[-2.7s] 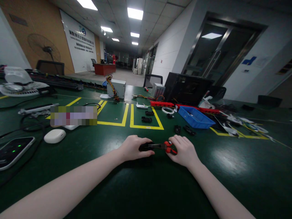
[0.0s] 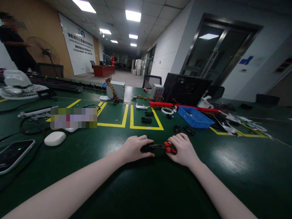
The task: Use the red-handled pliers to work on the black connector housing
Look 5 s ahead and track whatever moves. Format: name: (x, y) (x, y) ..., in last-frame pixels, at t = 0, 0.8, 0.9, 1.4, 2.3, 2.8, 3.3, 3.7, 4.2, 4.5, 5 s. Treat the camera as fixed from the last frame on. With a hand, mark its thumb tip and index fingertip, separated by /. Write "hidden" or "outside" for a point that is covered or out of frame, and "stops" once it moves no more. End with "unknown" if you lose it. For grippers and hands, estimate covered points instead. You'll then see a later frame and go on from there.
black connector housing: (146, 149) (145, 148) (146, 148) (145, 145) stops
left hand: (153, 155)/(154, 142) (154, 155)/(155, 143) (154, 154)/(156, 143) (153, 150)/(155, 146) (153, 148)/(153, 146) stops
right hand: (168, 149)/(168, 144) (168, 151)/(167, 147) (168, 152)/(166, 147) (167, 150)/(166, 144) (167, 150)/(167, 145) (170, 145)/(169, 138) (170, 145)/(170, 139) (169, 148)/(169, 143) (168, 148)/(168, 144) (169, 147)/(169, 142) (168, 149)/(168, 145)

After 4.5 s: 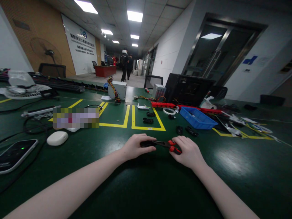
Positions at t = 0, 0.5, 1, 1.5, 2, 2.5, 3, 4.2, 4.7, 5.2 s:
left hand: (156, 149)/(158, 139) (155, 148)/(158, 139) (155, 148)/(157, 141) (156, 150)/(157, 138) (155, 149)/(157, 138) (155, 146)/(157, 142) (155, 150)/(157, 138) (155, 148)/(158, 140) (153, 151)/(155, 142) (151, 151)/(153, 144)
right hand: (171, 148)/(172, 143) (170, 151)/(170, 146) (173, 146)/(173, 140) (172, 148)/(171, 142) (170, 151)/(169, 146) (172, 148)/(172, 143) (172, 147)/(172, 141) (171, 148)/(171, 142) (165, 151)/(166, 141) (166, 149)/(165, 138)

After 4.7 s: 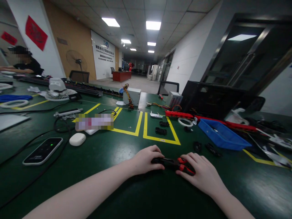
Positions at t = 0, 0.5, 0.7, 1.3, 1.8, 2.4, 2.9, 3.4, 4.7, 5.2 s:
left hand: (165, 169)/(167, 159) (163, 169)/(165, 160) (163, 169)/(165, 160) (165, 170)/(167, 162) (164, 170)/(167, 163) (164, 164)/(167, 165) (163, 163)/(164, 162) (160, 160)/(161, 160) (161, 165)/(163, 158) (161, 167)/(166, 159)
right hand: (178, 170)/(181, 158) (180, 169)/(180, 156) (181, 168)/(182, 155) (188, 169)/(185, 154) (186, 169)/(186, 154) (189, 168)/(186, 157) (187, 167)/(187, 154) (189, 170)/(186, 157) (186, 171)/(185, 158) (185, 173)/(184, 160)

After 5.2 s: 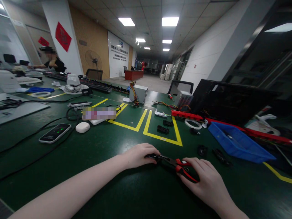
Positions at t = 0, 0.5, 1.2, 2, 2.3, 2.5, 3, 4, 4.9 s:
left hand: (155, 163)/(162, 156) (155, 164)/(162, 157) (156, 164)/(161, 157) (155, 166)/(162, 153) (157, 164)/(160, 153) (157, 167)/(156, 157) (157, 172)/(150, 158) (157, 170)/(151, 159) (159, 166)/(150, 160)

